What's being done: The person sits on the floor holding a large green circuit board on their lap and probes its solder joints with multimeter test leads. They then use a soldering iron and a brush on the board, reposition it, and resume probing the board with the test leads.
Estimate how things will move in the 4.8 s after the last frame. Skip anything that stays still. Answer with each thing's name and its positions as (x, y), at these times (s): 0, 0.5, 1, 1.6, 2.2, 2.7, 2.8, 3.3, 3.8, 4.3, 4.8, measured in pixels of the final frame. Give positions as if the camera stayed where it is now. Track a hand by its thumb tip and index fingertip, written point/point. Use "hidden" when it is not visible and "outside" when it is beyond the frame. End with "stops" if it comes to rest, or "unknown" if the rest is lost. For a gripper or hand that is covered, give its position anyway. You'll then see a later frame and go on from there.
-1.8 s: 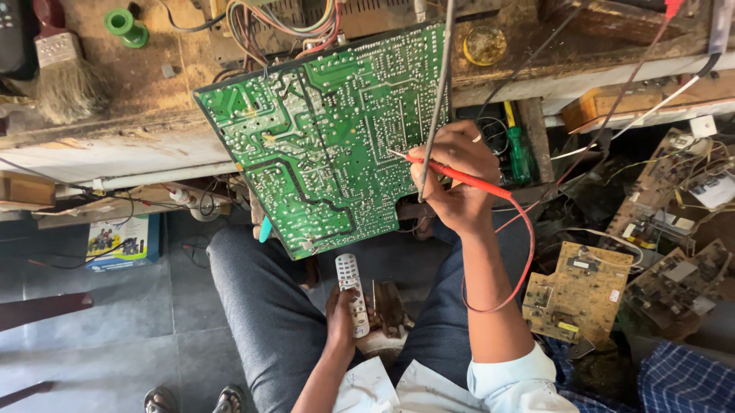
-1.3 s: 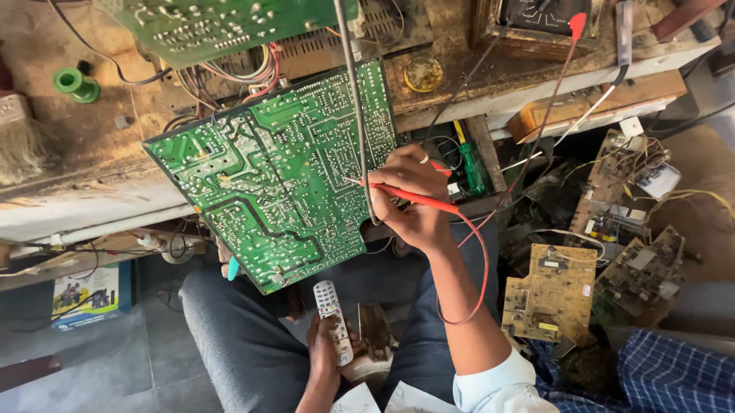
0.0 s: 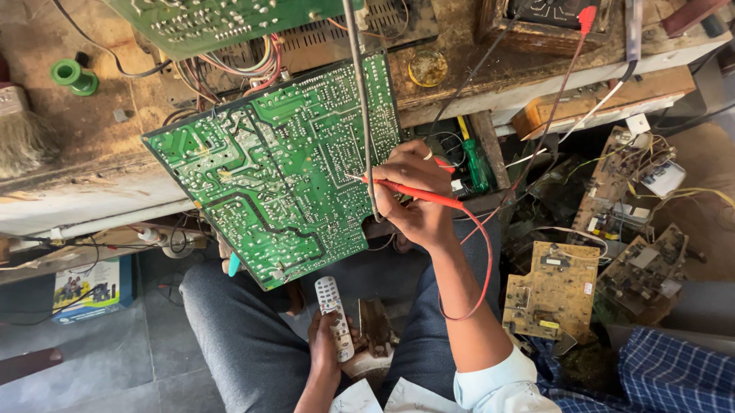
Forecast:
red multimeter test probe: (417, 194) (420, 192) (418, 194) (419, 194) (420, 194) (419, 194) (419, 194) (420, 193) (425, 192) (430, 189) (435, 184)
left hand: (333, 312)/(339, 306) (336, 310)/(341, 306) (335, 312)/(340, 307) (333, 309)/(340, 307) (336, 315)/(340, 308) (333, 315)/(339, 309) (334, 314)/(340, 308) (340, 314)/(340, 306) (343, 316)/(341, 307) (345, 313)/(345, 304) (346, 304)/(351, 306)
right hand: (373, 184)/(372, 173) (371, 184)/(372, 172) (373, 182)/(369, 173) (373, 183)/(370, 171) (371, 186)/(371, 173) (371, 186)/(371, 172) (372, 185)/(372, 171) (373, 184)/(373, 170) (375, 185)/(379, 171) (384, 178)/(385, 168) (388, 174)/(391, 164)

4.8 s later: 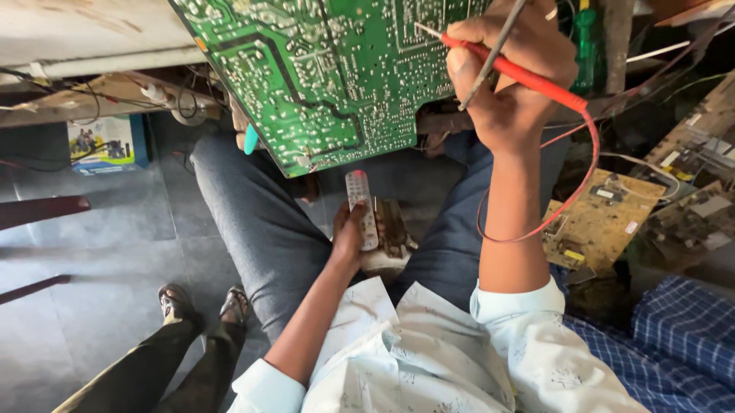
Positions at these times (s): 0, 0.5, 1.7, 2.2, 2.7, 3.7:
red multimeter test probe: (513, 71) (513, 77) (508, 81) (537, 78) (545, 185) (433, 175)
right hand: (453, 47)/(460, 31) (450, 54)/(456, 35) (450, 56)/(454, 36) (491, 41)/(499, 16) (512, 150)/(510, 132) (403, 149)/(408, 131)

